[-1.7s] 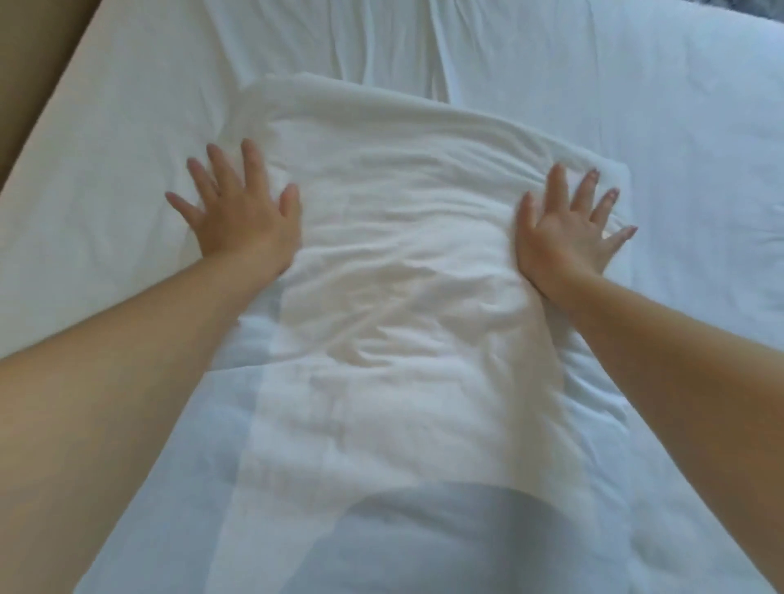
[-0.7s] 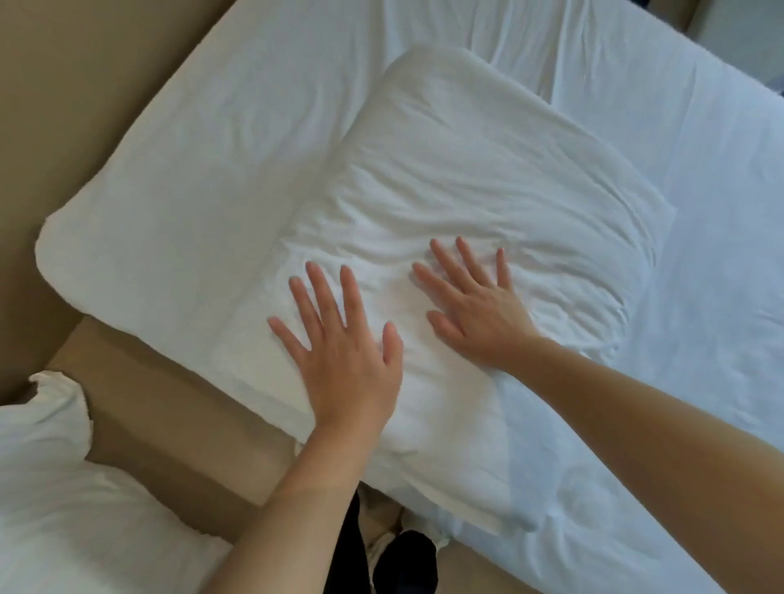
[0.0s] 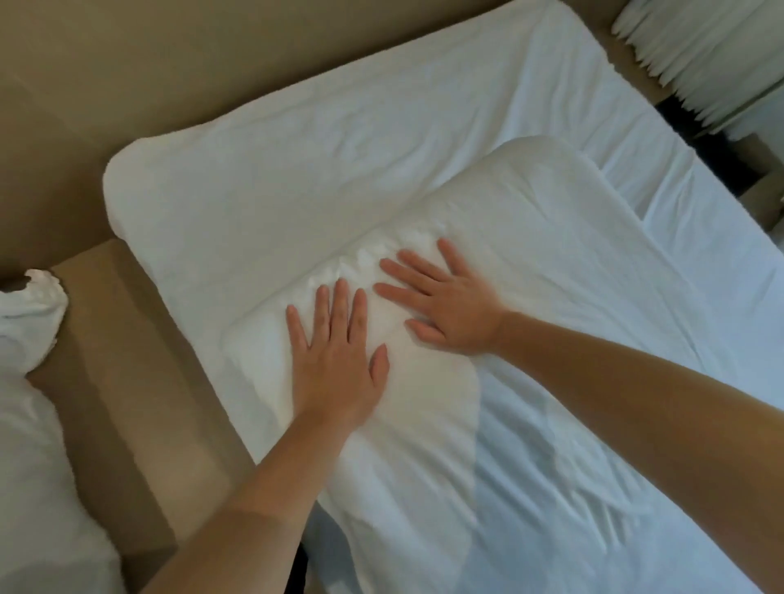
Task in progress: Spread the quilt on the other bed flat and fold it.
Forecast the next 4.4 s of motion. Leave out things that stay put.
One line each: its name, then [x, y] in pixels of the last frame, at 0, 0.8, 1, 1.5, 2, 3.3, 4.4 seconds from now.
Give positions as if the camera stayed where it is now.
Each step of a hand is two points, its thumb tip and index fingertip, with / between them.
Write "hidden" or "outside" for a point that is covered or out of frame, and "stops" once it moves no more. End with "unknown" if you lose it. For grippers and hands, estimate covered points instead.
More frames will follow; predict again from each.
left hand: [379, 346]/[352, 296] [424, 503]/[363, 476] [557, 494]/[501, 450] [590, 522]/[538, 480] [602, 557]/[561, 482] outside/[495, 557] outside
right hand: [408, 319]/[384, 282] [615, 348]/[602, 303] [588, 448]/[555, 394] [605, 461]/[576, 415] [605, 533]/[578, 466] [606, 466]/[594, 456] [631, 471]/[620, 446]

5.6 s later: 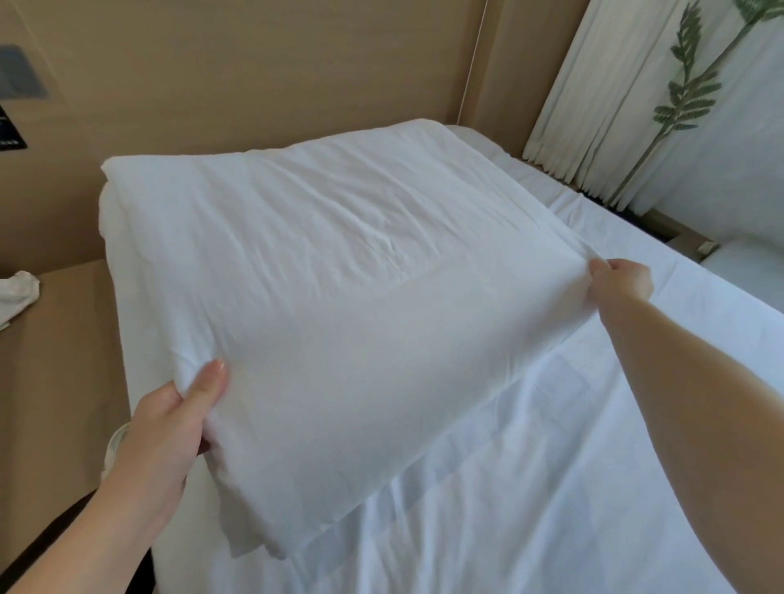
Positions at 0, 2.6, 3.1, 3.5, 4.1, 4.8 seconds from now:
folded white quilt: [355, 288] [331, 114] [337, 138] stops
left hand: [221, 363]/[241, 376] [215, 14]/[168, 37] [292, 135]/[275, 117] [286, 148]/[279, 148] [300, 99]/[294, 87] [404, 108]/[416, 102]
right hand: [598, 264]/[587, 271] outside [315, 132]/[325, 115] [317, 137]/[328, 126] [327, 93]/[328, 80] [442, 140]/[466, 154]

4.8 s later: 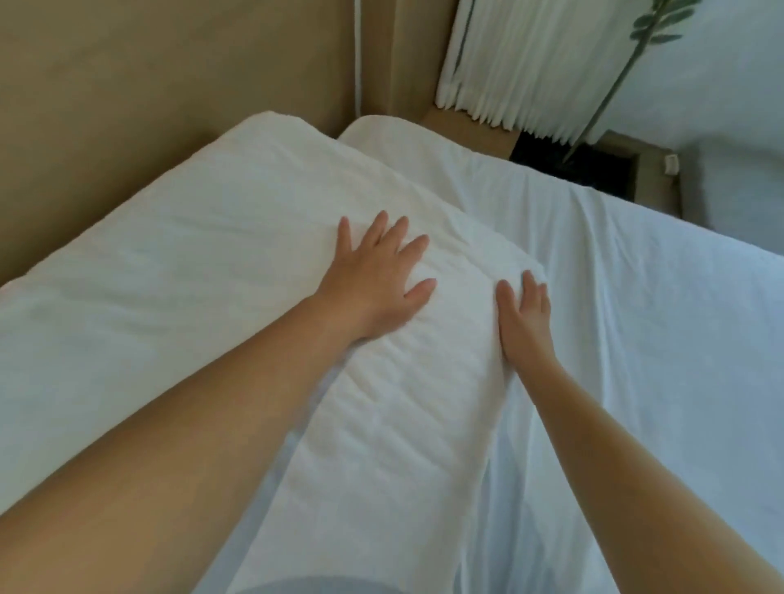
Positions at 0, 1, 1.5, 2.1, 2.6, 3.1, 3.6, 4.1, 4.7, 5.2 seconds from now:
left hand: [431, 273]/[424, 229] [434, 367]/[423, 295] [357, 564]/[345, 451] outside outside outside outside outside outside outside
right hand: [500, 283]/[526, 272] [508, 336]/[521, 314] [446, 501]/[469, 453] outside/[424, 574] outside/[402, 587] outside outside outside outside outside/[449, 557]

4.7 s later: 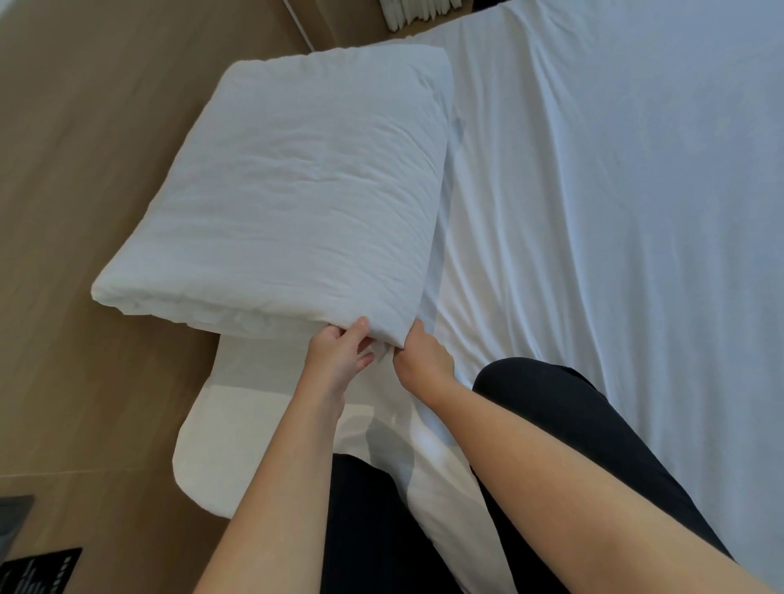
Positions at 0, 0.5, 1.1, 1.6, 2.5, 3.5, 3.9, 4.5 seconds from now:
left hand: [365, 320]/[369, 318] [349, 292]/[380, 284] [368, 302]/[379, 289] [352, 271]/[357, 282] [378, 87]/[367, 61] [428, 68]/[432, 48] [405, 78]/[411, 51] [387, 140]/[390, 107]
right hand: [405, 344]/[406, 326] [409, 277]/[418, 254] [392, 261]/[411, 237] [406, 229]/[428, 210] [450, 130]/[466, 127] [434, 75]/[435, 79] [446, 100]/[454, 90] [417, 156]/[431, 137]

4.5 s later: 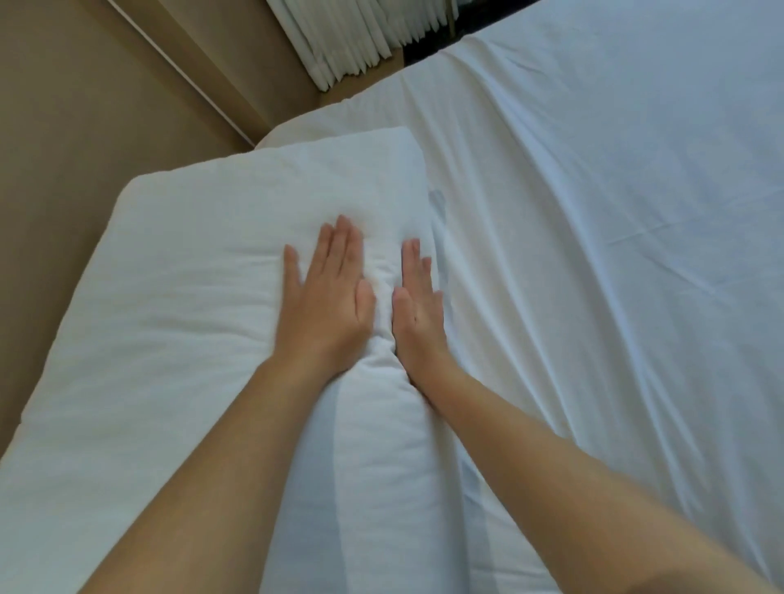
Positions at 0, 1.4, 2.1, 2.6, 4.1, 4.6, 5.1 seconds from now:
left hand: [360, 277]/[351, 218] [377, 560]/[369, 464] [345, 436]/[317, 343] [388, 211]/[373, 165] [187, 294]/[174, 270] [165, 287]/[140, 265] [199, 251]/[188, 231]
right hand: [405, 277]/[413, 239] [404, 539]/[408, 453] [409, 390]/[428, 340] [401, 206]/[402, 202] [251, 257]/[256, 216] [241, 232]/[249, 192] [291, 213]/[310, 176]

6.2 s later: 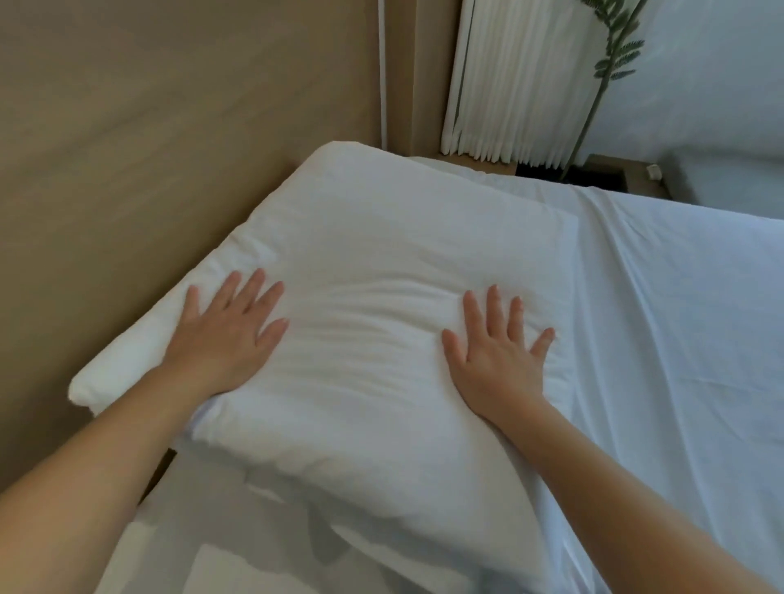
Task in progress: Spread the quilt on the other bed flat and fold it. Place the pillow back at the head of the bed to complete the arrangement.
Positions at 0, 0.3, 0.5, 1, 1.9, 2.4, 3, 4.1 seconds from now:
left hand: [283, 312]/[277, 276] [329, 333]/[341, 283] [246, 347]/[240, 302] [253, 348]/[242, 303] [431, 397]/[382, 343] outside/[376, 545] outside unknown
right hand: [451, 331]/[474, 290] [399, 361]/[420, 308] [455, 393]/[481, 344] [497, 396]/[530, 356] [483, 383]/[463, 327] [512, 584]/[491, 491] outside unknown

